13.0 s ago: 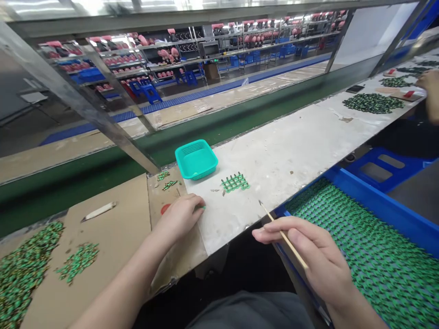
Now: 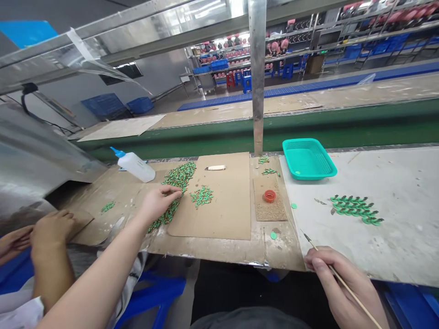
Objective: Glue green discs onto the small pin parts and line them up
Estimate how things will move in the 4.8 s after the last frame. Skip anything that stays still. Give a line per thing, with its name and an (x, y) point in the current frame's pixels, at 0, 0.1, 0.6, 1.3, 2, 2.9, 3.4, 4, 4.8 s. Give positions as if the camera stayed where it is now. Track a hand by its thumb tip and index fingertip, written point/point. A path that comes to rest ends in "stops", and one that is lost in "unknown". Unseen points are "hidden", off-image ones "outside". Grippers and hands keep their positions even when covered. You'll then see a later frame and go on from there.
thin wooden glue brush: (341, 281) (342, 282) (326, 264) (333, 281) (303, 219) (309, 227) (307, 223) (304, 223) (289, 228)
green and gold pin part: (181, 192) (181, 189) (278, 248) (286, 257) (275, 228) (278, 229) stops
left hand: (184, 190)/(180, 188) (187, 185)/(183, 189) (272, 252)/(281, 239) (285, 254)/(281, 251) (273, 229)/(275, 228) (277, 232)/(280, 231) stops
right hand: (314, 259)/(308, 266) (316, 256)/(307, 263) (280, 251)/(287, 250) (298, 262)/(298, 250) (300, 232)/(296, 231) (298, 238)/(296, 243) (284, 229)/(283, 238) (283, 231)/(281, 235) (279, 232)/(276, 234)

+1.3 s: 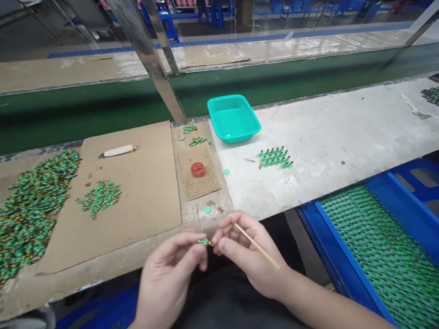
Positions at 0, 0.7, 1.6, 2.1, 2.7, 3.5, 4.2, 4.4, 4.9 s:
thin wooden glue brush: (252, 242) (228, 190) (237, 195) (234, 192) (231, 193) (218, 204) (226, 189) (223, 189) (216, 188)
green disc: (207, 209) (207, 209) (211, 209) (211, 211) (211, 211) (212, 211) (212, 210) (212, 211) (201, 216)
green and gold pin part: (206, 242) (205, 209) (208, 209) (210, 210) (209, 211) (210, 211) (210, 210) (210, 211) (195, 215)
left hand: (203, 241)/(201, 237) (202, 211)/(205, 208) (208, 212)/(210, 209) (208, 210)/(209, 209) (208, 211)/(211, 207) (208, 211)/(210, 209) stops
right hand: (219, 241)/(222, 226) (225, 205)/(223, 205) (227, 210)/(227, 215) (212, 207)/(214, 216) (211, 209)/(211, 214) (207, 212)/(205, 215) (212, 206)/(210, 207) stops

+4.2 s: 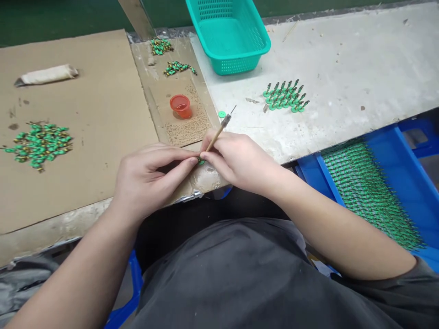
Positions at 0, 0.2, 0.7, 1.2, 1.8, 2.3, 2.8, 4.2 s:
thin wooden glue brush: (219, 133) (215, 133) (205, 130) (251, 150) (248, 153) (248, 155) (246, 156) (342, 169)
green disc: (202, 162) (202, 162) (185, 164) (151, 168) hidden (131, 167) hidden hidden
green and gold pin part: (200, 159) (199, 159) (177, 159) (129, 158) hidden hidden hidden hidden
left hand: (196, 160)/(200, 158) (195, 160)/(200, 159) (195, 159)/(200, 160) (134, 152)/(136, 154) unknown
right hand: (201, 153)/(199, 156) (199, 153)/(197, 156) (197, 153)/(198, 159) (223, 158)/(225, 166) (223, 160)/(220, 170) (223, 160)/(219, 170) (223, 161)/(220, 170) (323, 168)/(315, 172)

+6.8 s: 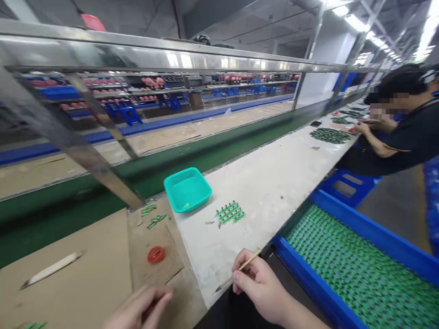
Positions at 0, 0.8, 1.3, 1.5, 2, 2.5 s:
thin wooden glue brush: (238, 271) (249, 270) (245, 269) (251, 268) (230, 265) (210, 265)
right hand: (227, 276)/(235, 277) (239, 266)/(242, 279) (237, 261)/(239, 281) (242, 262)/(243, 281) (220, 263)/(218, 277) (193, 271)/(199, 275)

